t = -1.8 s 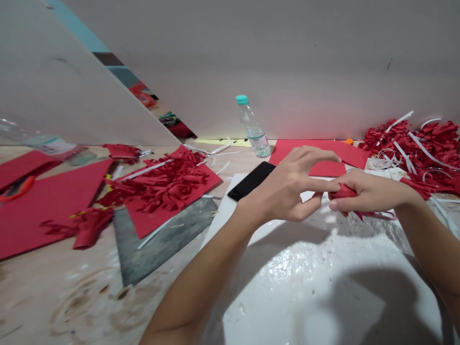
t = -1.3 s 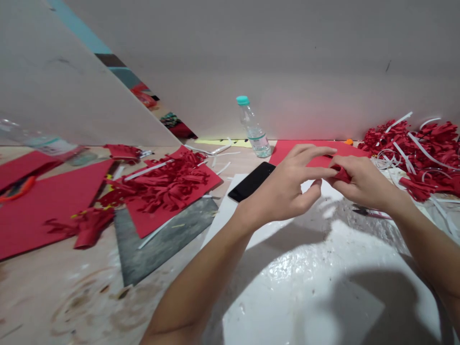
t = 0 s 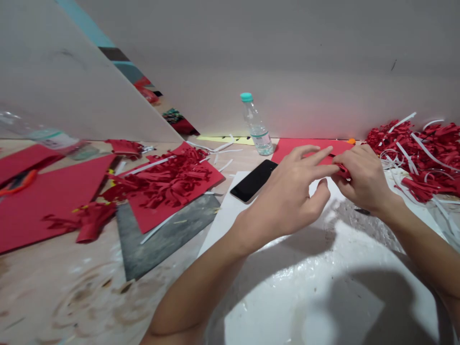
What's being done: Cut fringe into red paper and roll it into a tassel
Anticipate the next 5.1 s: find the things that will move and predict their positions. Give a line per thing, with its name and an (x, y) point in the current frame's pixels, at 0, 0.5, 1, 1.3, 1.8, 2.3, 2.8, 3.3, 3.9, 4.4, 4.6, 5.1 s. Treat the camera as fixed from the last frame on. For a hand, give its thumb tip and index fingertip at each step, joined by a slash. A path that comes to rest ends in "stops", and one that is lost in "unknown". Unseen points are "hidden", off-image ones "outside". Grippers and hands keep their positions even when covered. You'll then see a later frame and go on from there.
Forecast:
rolled red paper tassel: (344, 172) (344, 172) (345, 172) (345, 173) (349, 184) (349, 193) (351, 197) (347, 174) (345, 175) (343, 174) (342, 174) (346, 176)
left hand: (321, 183)/(347, 178) (324, 185)/(347, 176) (328, 187)/(351, 177) (327, 187)/(348, 177) (324, 194)/(342, 196) (325, 197)/(348, 198) (328, 193)/(349, 199) (313, 179)/(346, 178) (316, 181)/(345, 176) (321, 182)/(350, 178) (321, 183)/(350, 177) (319, 185)/(344, 180)
right hand: (333, 168)/(332, 172) (332, 167)/(331, 170) (331, 168)/(330, 169) (332, 169)/(332, 172) (327, 199)/(339, 197) (331, 214)/(354, 210) (336, 219)/(360, 211) (333, 175)/(338, 177) (331, 169)/(332, 175) (330, 168)/(332, 174) (331, 167)/(333, 175) (325, 184)/(338, 185)

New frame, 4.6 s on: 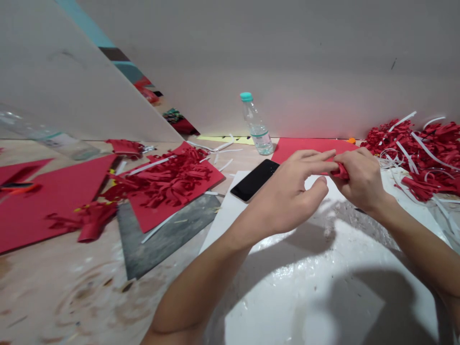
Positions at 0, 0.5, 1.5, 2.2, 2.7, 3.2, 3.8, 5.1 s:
rolled red paper tassel: (341, 172) (346, 175) (356, 212) (345, 179) (336, 176) (319, 176) (328, 172) (322, 179)
left hand: (321, 181)/(349, 175) (318, 183)/(344, 178) (322, 144)/(323, 162) (309, 176)/(317, 175) (318, 188)/(309, 167) (315, 179)/(313, 172) (329, 190)/(327, 182) (332, 193)/(326, 184)
right hand: (331, 166)/(333, 173) (325, 182)/(338, 184) (322, 218)/(336, 217) (339, 156)/(335, 166) (318, 178)/(329, 181) (324, 163)/(325, 170) (330, 173)/(332, 172) (326, 178)/(328, 184)

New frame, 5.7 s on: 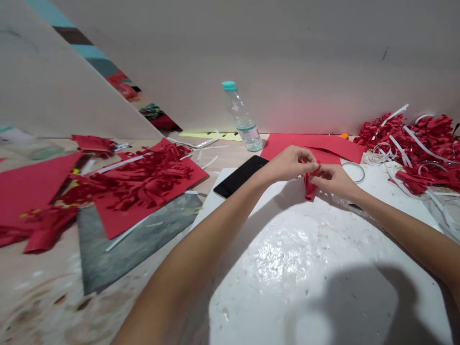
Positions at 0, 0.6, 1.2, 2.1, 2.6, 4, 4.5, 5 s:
left hand: (319, 168)/(315, 171) (313, 169)/(317, 167) (317, 171)/(318, 168) (313, 173)/(313, 175) stops

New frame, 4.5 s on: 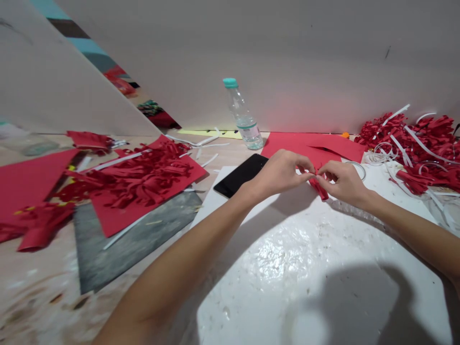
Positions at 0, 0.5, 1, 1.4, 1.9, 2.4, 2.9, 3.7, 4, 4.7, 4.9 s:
left hand: (314, 176)/(314, 176) (314, 175)/(313, 177) (313, 173)/(316, 175) (313, 174)/(312, 170) (310, 173)/(311, 175) (311, 175)/(309, 174) (308, 179)/(312, 184) (316, 172)/(319, 167) (318, 177)/(321, 170) (316, 173)/(314, 170) (315, 172)/(313, 168)
right hand: (317, 177)/(318, 178) (317, 178)/(317, 179) (316, 180)/(316, 181) (316, 180)/(318, 181) (318, 179)/(317, 181) (316, 181)/(316, 183) (324, 167)/(323, 174) (327, 166)/(323, 169) (324, 172)/(322, 176) (317, 179)/(318, 179) (318, 177)/(319, 182)

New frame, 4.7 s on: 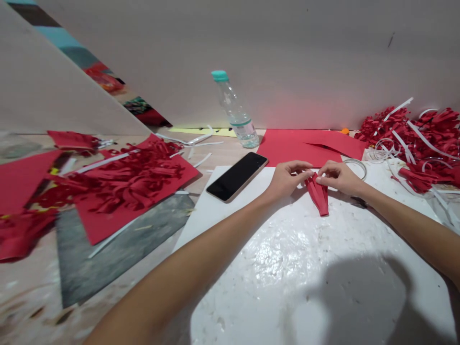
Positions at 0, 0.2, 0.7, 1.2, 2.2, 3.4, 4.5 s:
right hand: (316, 179)/(317, 179) (317, 177)/(318, 181) (328, 163)/(325, 171) (315, 177)/(313, 174) (317, 181)/(312, 182) stops

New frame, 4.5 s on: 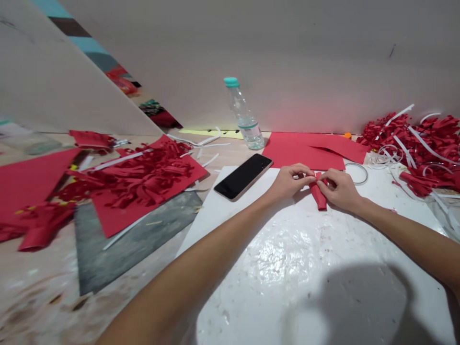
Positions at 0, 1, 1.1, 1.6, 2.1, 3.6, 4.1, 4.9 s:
rolled red paper tassel: (318, 194) (319, 193) (319, 193) (318, 185) stops
left hand: (318, 179)/(315, 179) (317, 180)/(314, 181) (315, 178)/(314, 180) (308, 178)/(309, 177) (306, 182)/(304, 180) (301, 177)/(312, 168) (304, 176)/(313, 170) (311, 166)/(311, 162)

